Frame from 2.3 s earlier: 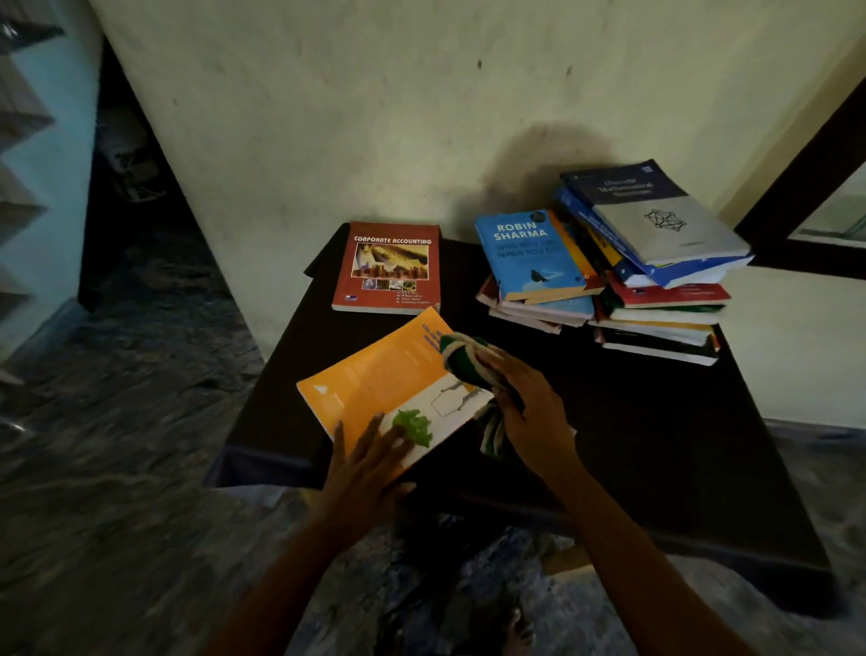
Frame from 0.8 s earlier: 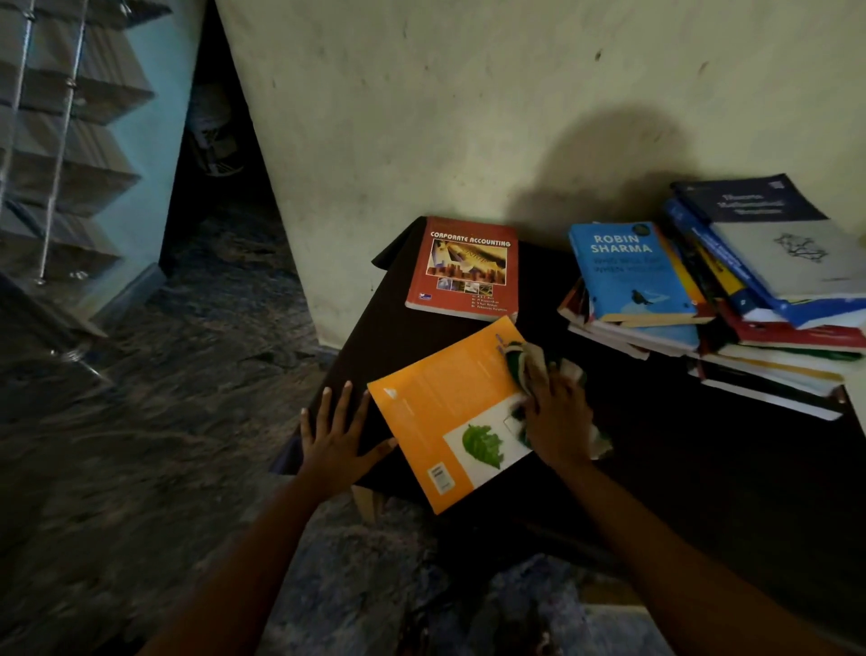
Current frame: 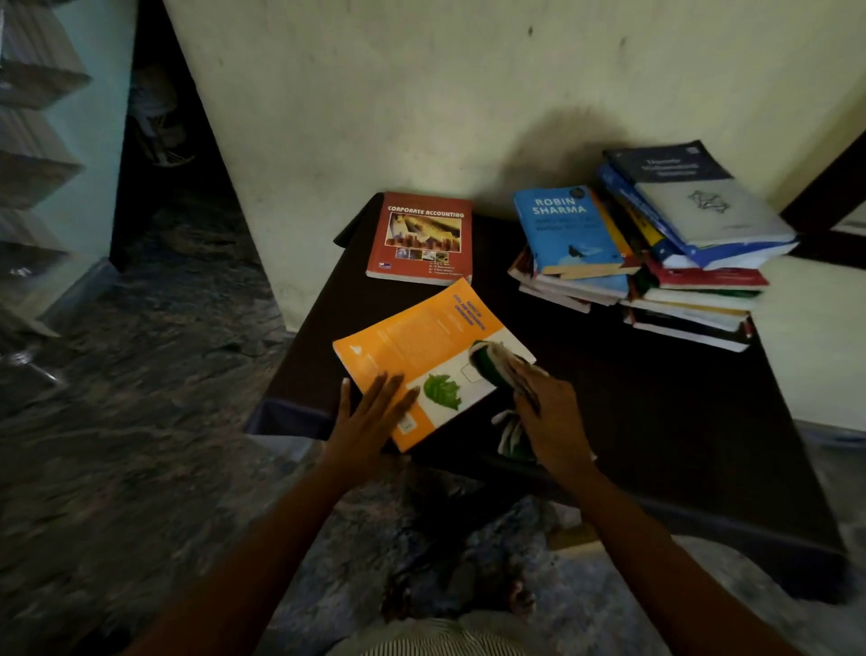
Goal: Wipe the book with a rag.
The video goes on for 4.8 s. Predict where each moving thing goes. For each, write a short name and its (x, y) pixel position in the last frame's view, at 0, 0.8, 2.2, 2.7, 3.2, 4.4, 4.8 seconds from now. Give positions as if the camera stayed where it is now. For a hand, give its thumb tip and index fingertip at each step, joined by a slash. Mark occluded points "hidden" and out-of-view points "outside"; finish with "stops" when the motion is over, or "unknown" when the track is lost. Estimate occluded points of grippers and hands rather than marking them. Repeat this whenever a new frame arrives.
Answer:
green and white striped rag: (505, 383) (508, 193) (796, 294) (833, 278) (712, 310) (555, 472) (600, 392)
book with blue front and orange back: (428, 360) (401, 214) (429, 235) stops
navy and white Discrete Mathematical Structure book: (698, 193) (698, 193) (698, 193) (690, 201) (617, 375) (610, 435) (610, 435)
left hand: (400, 463)/(415, 383) (328, 184)/(346, 183) (683, 232)/(679, 251) (678, 229)/(651, 236) (571, 413)/(569, 401) (495, 519)/(530, 492) (514, 505)/(530, 483)
right hand: (515, 392)/(508, 361) (523, 192)/(512, 147) (818, 300)/(820, 257) (852, 281)/(839, 256) (722, 316)/(703, 282) (582, 481)/(543, 470) (608, 439)/(572, 412)

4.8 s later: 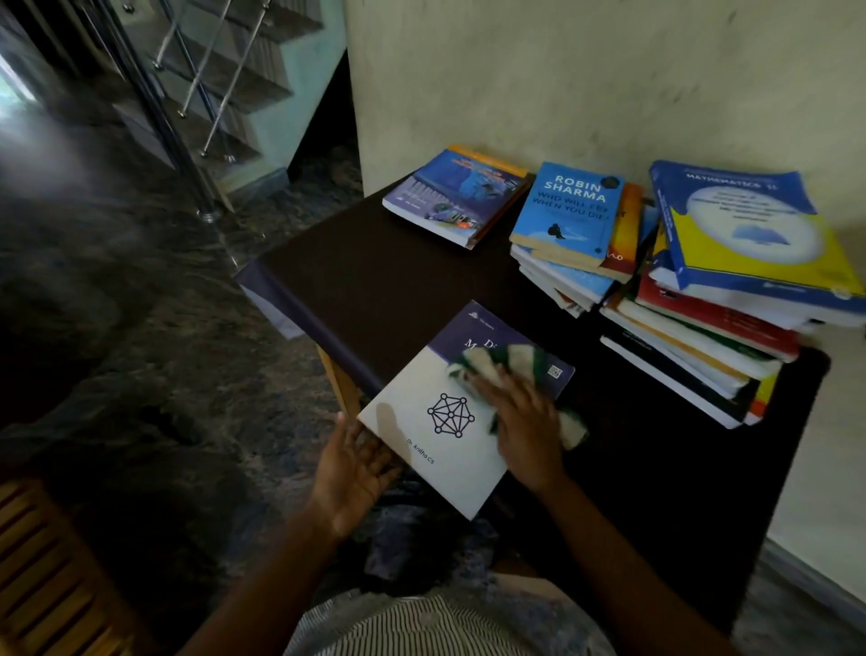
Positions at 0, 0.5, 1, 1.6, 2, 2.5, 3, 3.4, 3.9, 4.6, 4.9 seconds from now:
green and white striped rag: (514, 379) (506, 405) (580, 376) (492, 318) (406, 379) (503, 380) (485, 391) (520, 284) (531, 178) (561, 194) (680, 287)
navy and white Discrete Mathematical Structure book: (464, 406) (464, 381) (450, 379) (449, 382) (449, 382) (449, 382) (445, 384) (382, 268) (439, 159) (452, 196) (452, 196)
left hand: (353, 413)/(388, 413) (399, 374)/(398, 357) (420, 454)/(442, 430) (392, 421)/(393, 398) (344, 398)/(388, 403) (361, 404)/(391, 407) (385, 382)/(398, 377) (330, 271)/(339, 254) (431, 171)/(445, 159) (473, 210)/(487, 191) (596, 235)/(597, 247)
right hand: (502, 430)/(470, 380) (534, 428)/(503, 386) (599, 404)/(589, 356) (499, 338)/(489, 292) (392, 406)/(360, 377) (487, 421)/(462, 366) (508, 406)/(483, 358) (533, 285)/(526, 237) (543, 177)/(539, 131) (576, 202)/(585, 172) (697, 304)/(706, 255)

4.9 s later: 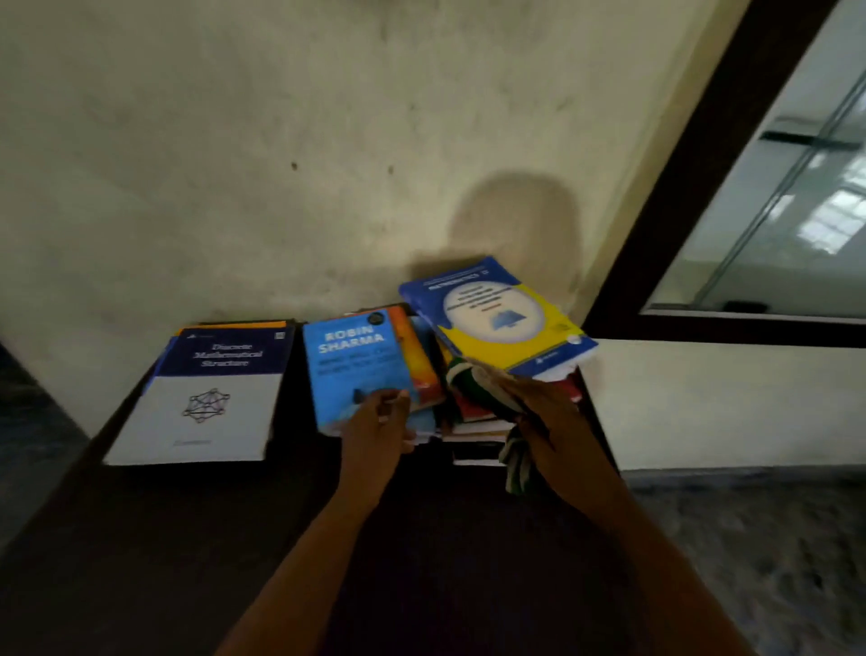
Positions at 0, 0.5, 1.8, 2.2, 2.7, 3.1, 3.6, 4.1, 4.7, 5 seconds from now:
green and white striped rag: (498, 410) (594, 445) (371, 527) outside (449, 553) outside (539, 555) (402, 547) outside (430, 532)
blue and yellow Mathematics II book: (497, 317) (508, 321) outside outside outside outside outside outside stops
left hand: (402, 392)/(407, 397) (507, 370)/(469, 372) outside outside outside outside outside outside outside outside
right hand: (518, 418)/(498, 374) (614, 453)/(585, 416) (385, 541)/(338, 529) outside (476, 612)/(430, 582) outside (564, 546)/(536, 514) (431, 540)/(390, 527) outside (434, 552)/(407, 528)

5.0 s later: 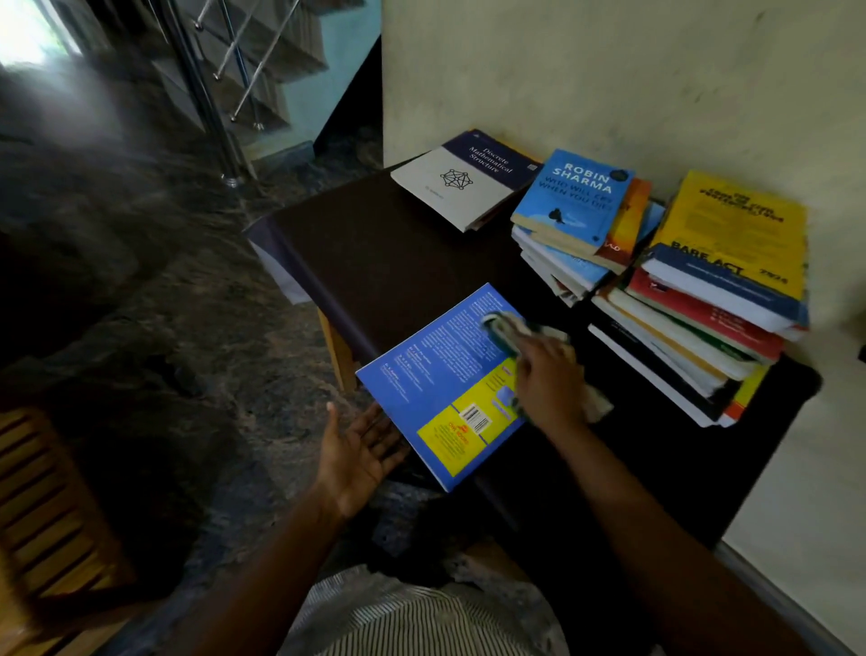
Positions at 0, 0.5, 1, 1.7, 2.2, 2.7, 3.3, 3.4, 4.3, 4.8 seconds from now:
green and white striped rag: (530, 349) (457, 423) (514, 378) (510, 277) (547, 173) (542, 178) (725, 297) (740, 312) (584, 347) (532, 341)
blue and yellow Mathematics II book: (453, 385) (453, 385) (455, 390) (378, 190) (448, 131) (460, 148) (462, 172) stops
yellow Bare Act book: (733, 243) (733, 243) (733, 243) (733, 243) (733, 243) (733, 243) (729, 226) (732, 230) (518, 393) (513, 405)
left hand: (337, 402)/(392, 404) (363, 396)/(395, 403) (389, 381)/(392, 378) (343, 203)/(340, 173) (437, 166)/(458, 161) (467, 213)/(481, 185) (684, 256)/(663, 276) (689, 258)/(660, 276) (429, 389)/(447, 395) (393, 394)/(428, 412)
right hand: (523, 360)/(517, 334) (437, 473)/(425, 434) (520, 380)/(521, 343) (518, 274)/(518, 236) (553, 169)/(567, 126) (546, 194)/(567, 134) (736, 323)/(791, 245) (749, 332)/(812, 258) (587, 353)/(587, 312) (521, 348)/(522, 313)

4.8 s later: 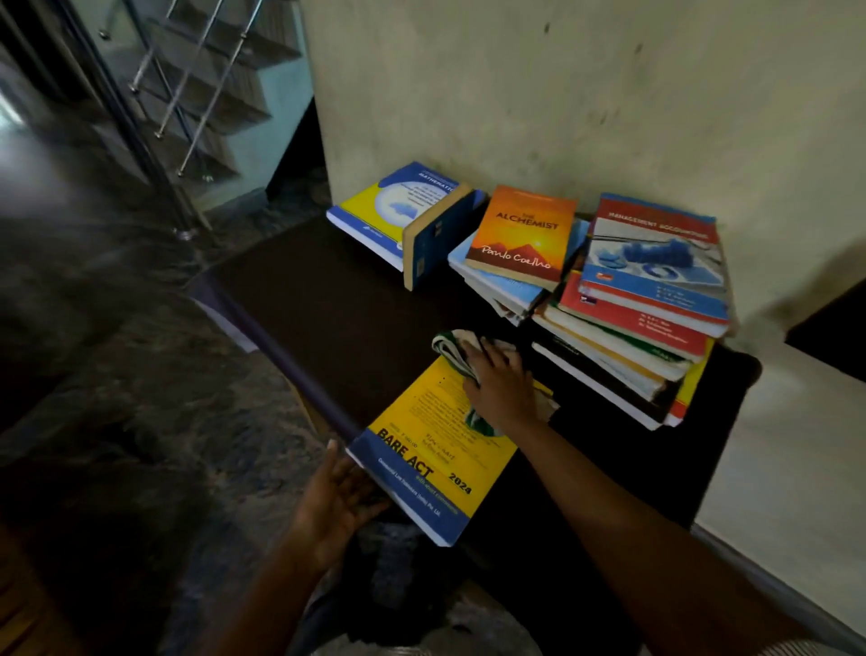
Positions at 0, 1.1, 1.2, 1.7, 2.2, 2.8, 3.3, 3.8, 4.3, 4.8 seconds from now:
green and white striped rag: (480, 365) (456, 470) (436, 489) (529, 411) (478, 392) (371, 435) (493, 400) (422, 449) (443, 297) (458, 180)
yellow Bare Act book: (440, 444) (440, 444) (452, 439) (445, 418) (403, 455) (402, 440) (402, 440) (406, 437) (252, 276) (349, 169)
left hand: (340, 440)/(380, 454) (340, 440)/(376, 457) (360, 442)/(376, 457) (388, 440)/(398, 409) (370, 506)/(338, 437) (301, 462)/(356, 468) (311, 461)/(359, 468) (346, 429)/(356, 430) (215, 299)/(223, 282) (354, 211)/(363, 189)
right hand: (470, 374)/(468, 338) (437, 518)/(421, 473) (427, 537)/(404, 495) (534, 421)/(538, 372) (477, 393)/(468, 356) (359, 485)/(336, 453) (471, 429)/(462, 397) (429, 447)/(410, 414) (444, 294)/(432, 253) (458, 169)/(464, 133)

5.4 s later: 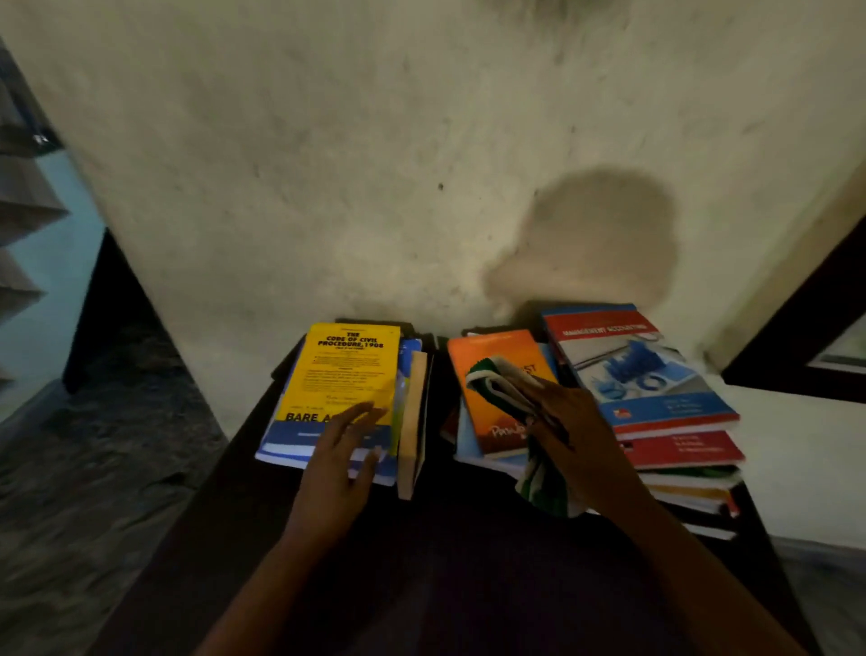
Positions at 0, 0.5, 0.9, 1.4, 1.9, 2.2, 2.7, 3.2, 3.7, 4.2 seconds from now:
green and white striped rag: (522, 419) (728, 466) (788, 460) (807, 468) (715, 622) (582, 579) outside (612, 575) outside outside
red and blue Management Accounting book: (636, 368) (636, 368) (628, 367) (652, 401) outside outside outside outside outside outside
left hand: (379, 445)/(381, 407) (608, 407)/(598, 426) (615, 399)/(560, 398) (622, 443)/(598, 430) outside outside outside outside outside outside
right hand: (524, 413)/(515, 365) (738, 468)/(733, 407) (803, 458)/(767, 410) (814, 467)/(796, 414) (707, 605)/(680, 562) (592, 567)/(560, 536) outside (620, 593)/(594, 558) outside outside/(798, 600)

